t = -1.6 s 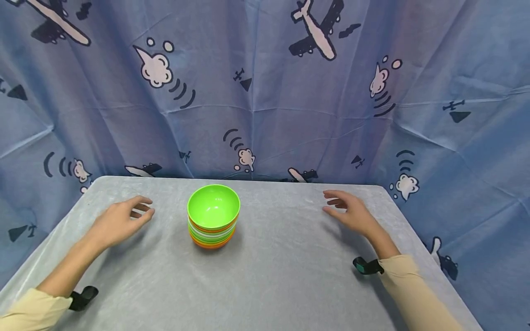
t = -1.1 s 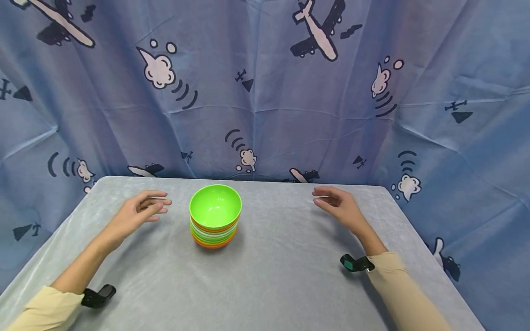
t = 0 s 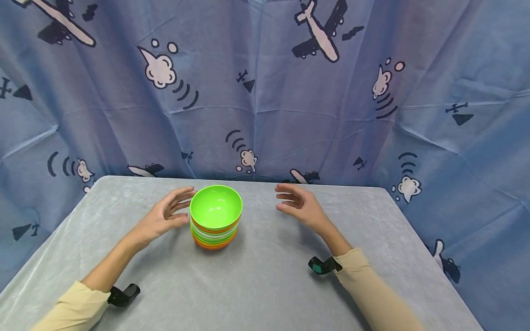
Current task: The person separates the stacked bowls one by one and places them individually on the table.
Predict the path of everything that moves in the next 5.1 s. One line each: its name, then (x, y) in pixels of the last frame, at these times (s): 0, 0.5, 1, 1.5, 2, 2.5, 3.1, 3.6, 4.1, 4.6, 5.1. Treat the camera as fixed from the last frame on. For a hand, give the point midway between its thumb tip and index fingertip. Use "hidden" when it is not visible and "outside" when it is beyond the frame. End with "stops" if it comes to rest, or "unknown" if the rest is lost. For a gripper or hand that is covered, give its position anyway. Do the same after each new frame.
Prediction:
green plastic bowl: (216, 208) (216, 208) (216, 208) (216, 208) (216, 207) (216, 206) (217, 204) (221, 191) (245, 172) (260, 177) (260, 185)
left hand: (201, 202) (211, 206) stops
right hand: (286, 196) (276, 199) (261, 202) (248, 204) (235, 203) (232, 204) (232, 201) (240, 188) (262, 172) (275, 178) (275, 183)

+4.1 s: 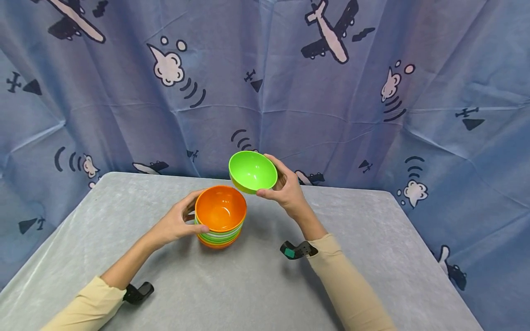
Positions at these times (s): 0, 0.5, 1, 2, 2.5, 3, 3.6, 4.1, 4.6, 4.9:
green plastic bowl: (253, 172) (266, 178) (266, 185) (265, 190) stops
right hand: (269, 172) (281, 179) (280, 184) (278, 189) (280, 190) (294, 181) (278, 187) (253, 196) (244, 199) (241, 203)

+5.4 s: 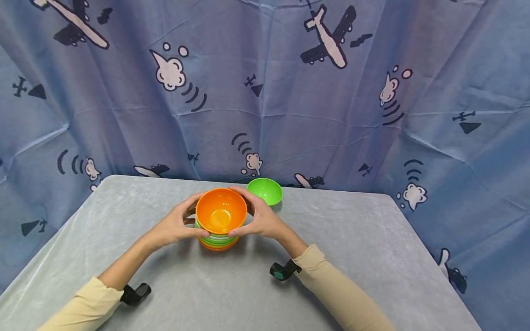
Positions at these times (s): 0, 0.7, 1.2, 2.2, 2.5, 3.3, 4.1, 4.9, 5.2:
orange plastic bowl: (222, 211) (232, 197) (256, 185) (283, 188) (291, 190) (307, 193) stops
right hand: (237, 209) (248, 195) (271, 182) (297, 188) (306, 190) (322, 193) (321, 195) (321, 197) (325, 196)

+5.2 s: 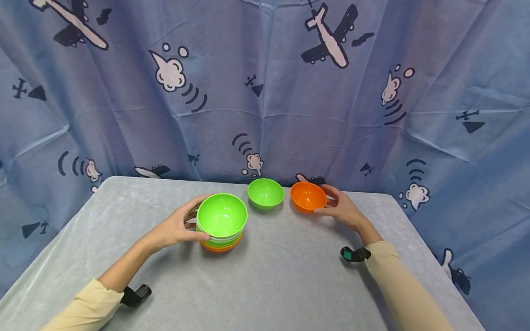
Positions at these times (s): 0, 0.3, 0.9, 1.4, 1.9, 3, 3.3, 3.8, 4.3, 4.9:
green plastic bowl: (222, 216) (222, 216) (222, 216) (222, 216) (222, 216) (222, 216) (222, 217) (222, 216) (229, 208) (251, 199)
right hand: (327, 196) (332, 190) (331, 186) (308, 191) (284, 199) (240, 212) (238, 212) (237, 213) (243, 206) (264, 198)

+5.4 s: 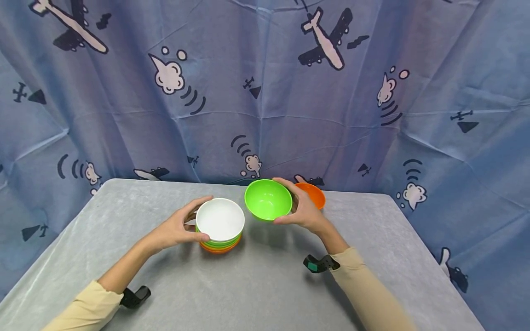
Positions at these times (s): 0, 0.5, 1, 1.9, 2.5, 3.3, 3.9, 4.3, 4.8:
green plastic bowl: (268, 200) (294, 200) (319, 195) (347, 194) (350, 200) stops
right hand: (280, 198) (306, 199) (331, 194) (359, 194) (362, 199) (363, 202) (371, 192) (357, 190) (338, 192)

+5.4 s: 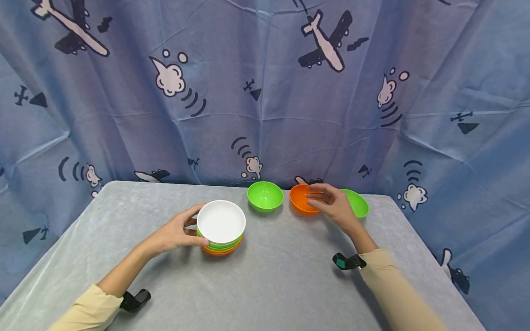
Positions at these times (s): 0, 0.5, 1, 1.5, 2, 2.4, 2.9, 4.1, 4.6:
white plastic bowl: (221, 222) (221, 222) (221, 222) (221, 222) (221, 222) (221, 222) (221, 221) (229, 213) (238, 209)
right hand: (317, 195) (302, 196) (285, 201) (267, 205) (255, 212) (243, 217) (236, 220) (243, 212) (253, 208)

